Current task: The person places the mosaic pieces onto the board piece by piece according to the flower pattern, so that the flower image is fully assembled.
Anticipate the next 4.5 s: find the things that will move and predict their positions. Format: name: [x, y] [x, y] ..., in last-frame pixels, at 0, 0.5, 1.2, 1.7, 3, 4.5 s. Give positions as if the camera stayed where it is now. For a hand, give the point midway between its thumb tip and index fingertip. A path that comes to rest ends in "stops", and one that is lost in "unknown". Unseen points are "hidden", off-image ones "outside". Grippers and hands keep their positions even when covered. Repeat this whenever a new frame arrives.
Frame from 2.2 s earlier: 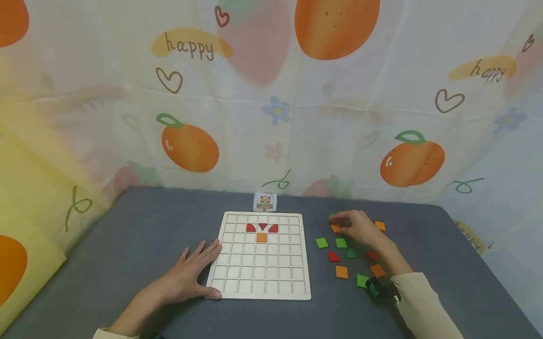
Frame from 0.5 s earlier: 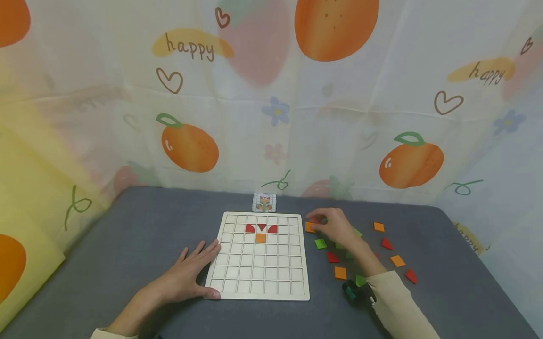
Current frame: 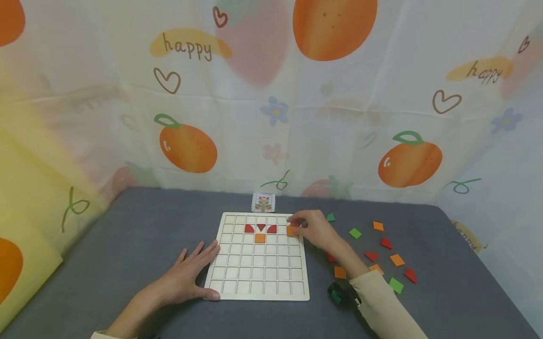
orange square tile: [292, 231] [278, 236] [271, 238] stops
right hand: [285, 226] [270, 231] [265, 233] [264, 233] [282, 227] [372, 222]

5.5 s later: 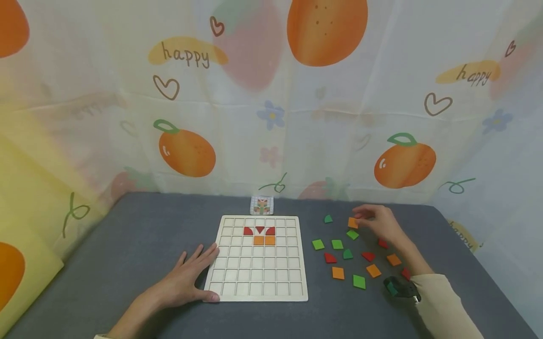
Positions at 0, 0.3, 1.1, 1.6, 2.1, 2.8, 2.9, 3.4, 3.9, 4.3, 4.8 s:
orange square tile: [353, 223] [342, 221] [311, 223] [285, 231] [260, 234] [247, 240] stops
right hand: [348, 216] [338, 215] [306, 218] [279, 225] [254, 228] [242, 234] [242, 234] [242, 234] [241, 235] [255, 231] [303, 229]

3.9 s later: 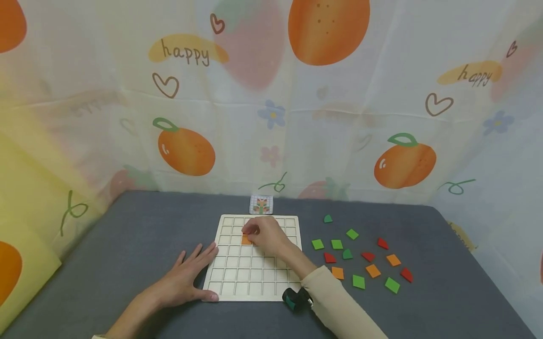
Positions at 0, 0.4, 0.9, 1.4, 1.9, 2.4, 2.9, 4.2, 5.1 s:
orange square tile: [394, 260] [394, 260] [394, 260] [394, 260] [394, 260] [395, 262] [390, 259] [324, 238] [282, 243]
right hand: [240, 234] [255, 231] [303, 229] [347, 233] [380, 252] [386, 260] [383, 257] [318, 236] [277, 239]

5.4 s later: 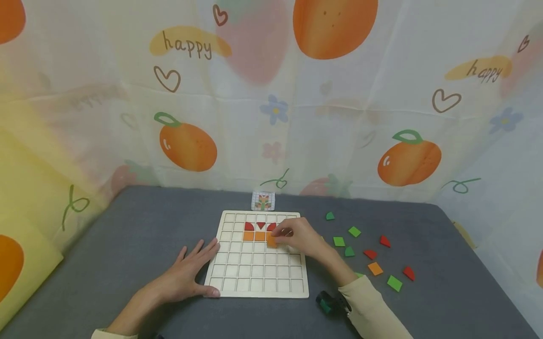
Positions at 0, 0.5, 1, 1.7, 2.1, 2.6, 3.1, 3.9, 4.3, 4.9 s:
orange square tile: [272, 242] [261, 245] stops
right hand: [268, 238] [256, 241] [254, 243] [259, 238] [279, 228] [307, 215] [323, 218] [326, 218] [326, 220] [319, 221]

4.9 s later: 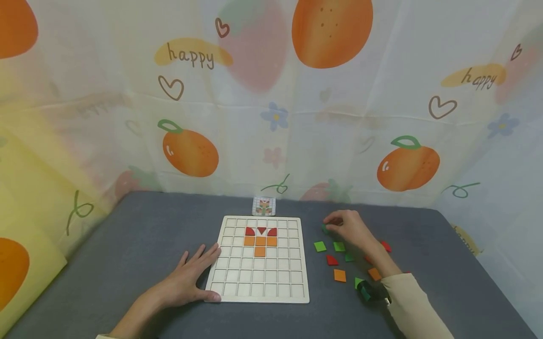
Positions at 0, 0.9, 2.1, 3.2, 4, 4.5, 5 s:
dark green quarter-circle tile: [326, 229] [304, 235] [275, 249] [271, 251] stops
right hand: [319, 225] [300, 231] [270, 242] [265, 247] [303, 239] [335, 245] [339, 256]

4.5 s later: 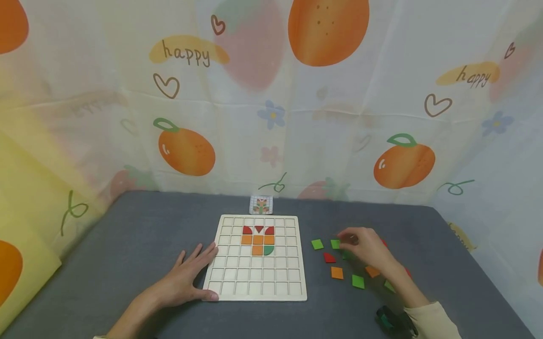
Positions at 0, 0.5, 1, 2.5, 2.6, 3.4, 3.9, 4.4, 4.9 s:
dark green quarter-circle tile: [347, 254] [346, 254] [343, 253] [282, 243] [276, 242] [249, 247] stops
right hand: [332, 243] [336, 254] [335, 253] [274, 239] [269, 238] [244, 242] [239, 244] stops

